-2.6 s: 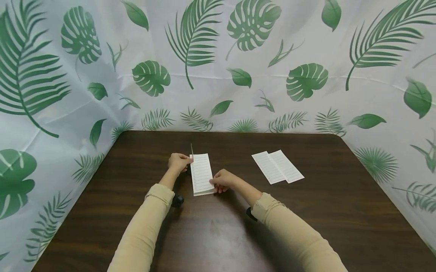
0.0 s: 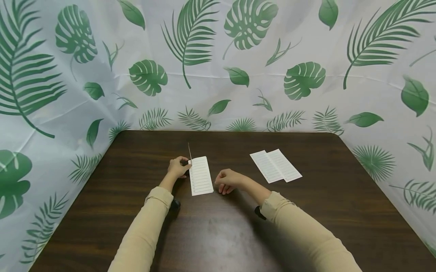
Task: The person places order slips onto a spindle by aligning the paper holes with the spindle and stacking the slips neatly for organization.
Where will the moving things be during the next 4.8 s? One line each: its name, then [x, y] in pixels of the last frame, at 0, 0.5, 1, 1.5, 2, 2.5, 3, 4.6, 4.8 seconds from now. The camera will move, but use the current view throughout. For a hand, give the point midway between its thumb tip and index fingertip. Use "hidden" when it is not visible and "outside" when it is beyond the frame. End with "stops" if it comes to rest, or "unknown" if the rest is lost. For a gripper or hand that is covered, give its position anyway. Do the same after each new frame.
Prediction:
right hand: [224, 183] [236, 180] [253, 169] [267, 161] [272, 160] stops

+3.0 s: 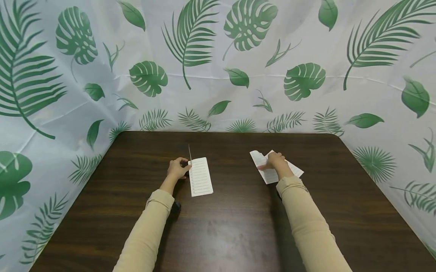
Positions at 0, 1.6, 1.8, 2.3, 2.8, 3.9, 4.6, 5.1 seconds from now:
white lined order slip: [264, 168] hidden [264, 168] [258, 169] [248, 172] [234, 177] [226, 173] [221, 164]
left hand: [197, 163] [195, 161] [193, 159] [192, 162] [195, 163] [232, 167] [226, 165] [219, 151]

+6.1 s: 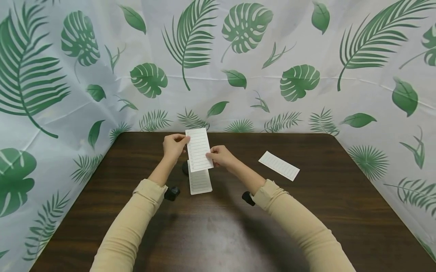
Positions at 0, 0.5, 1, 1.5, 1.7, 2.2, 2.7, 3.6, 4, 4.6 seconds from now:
white lined order slip: [199, 150] [199, 152] [198, 153] [198, 152] [198, 152] [199, 158] [199, 166] [200, 176] stops
left hand: [197, 137] [196, 139] [196, 140] [196, 141] [195, 141] [196, 146] [196, 155] [197, 163] stops
right hand: [214, 157] [213, 158] [213, 160] [213, 160] [213, 160] [214, 165] [214, 172] [217, 183] [217, 184] [218, 181]

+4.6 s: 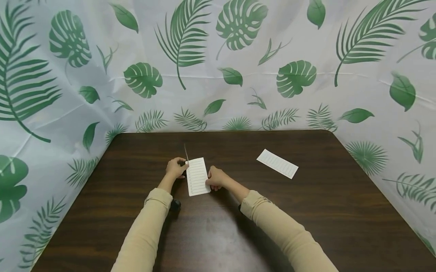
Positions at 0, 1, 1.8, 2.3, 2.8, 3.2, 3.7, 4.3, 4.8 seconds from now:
right hand: [216, 180] [225, 175] [253, 162] [273, 156] [286, 162] [291, 166] stops

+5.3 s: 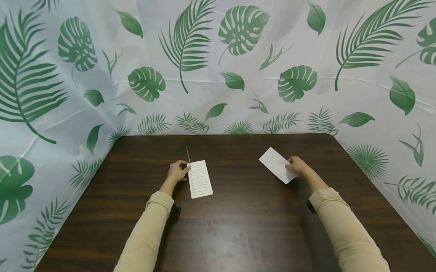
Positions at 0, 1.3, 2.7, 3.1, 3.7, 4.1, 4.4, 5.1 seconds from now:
white lined order slip: hidden [262, 161] [233, 165] [229, 167] [219, 162] [212, 155] [207, 150] [202, 143]
left hand: [197, 164] [191, 165] [221, 164] [227, 162] [219, 156] [211, 146] [206, 138] [199, 130]

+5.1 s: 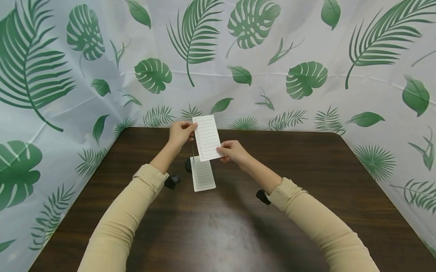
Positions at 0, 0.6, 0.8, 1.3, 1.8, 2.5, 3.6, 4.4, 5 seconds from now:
white lined order slip: [207, 138] [203, 144] [203, 145] [201, 148] [202, 150] [203, 151] [201, 151] [202, 157] [202, 166]
left hand: [204, 125] [200, 131] [199, 132] [198, 135] [198, 137] [199, 139] [199, 139] [199, 145] [199, 153]
right hand: [224, 151] [219, 157] [219, 158] [219, 160] [219, 161] [219, 164] [219, 165] [219, 170] [220, 177]

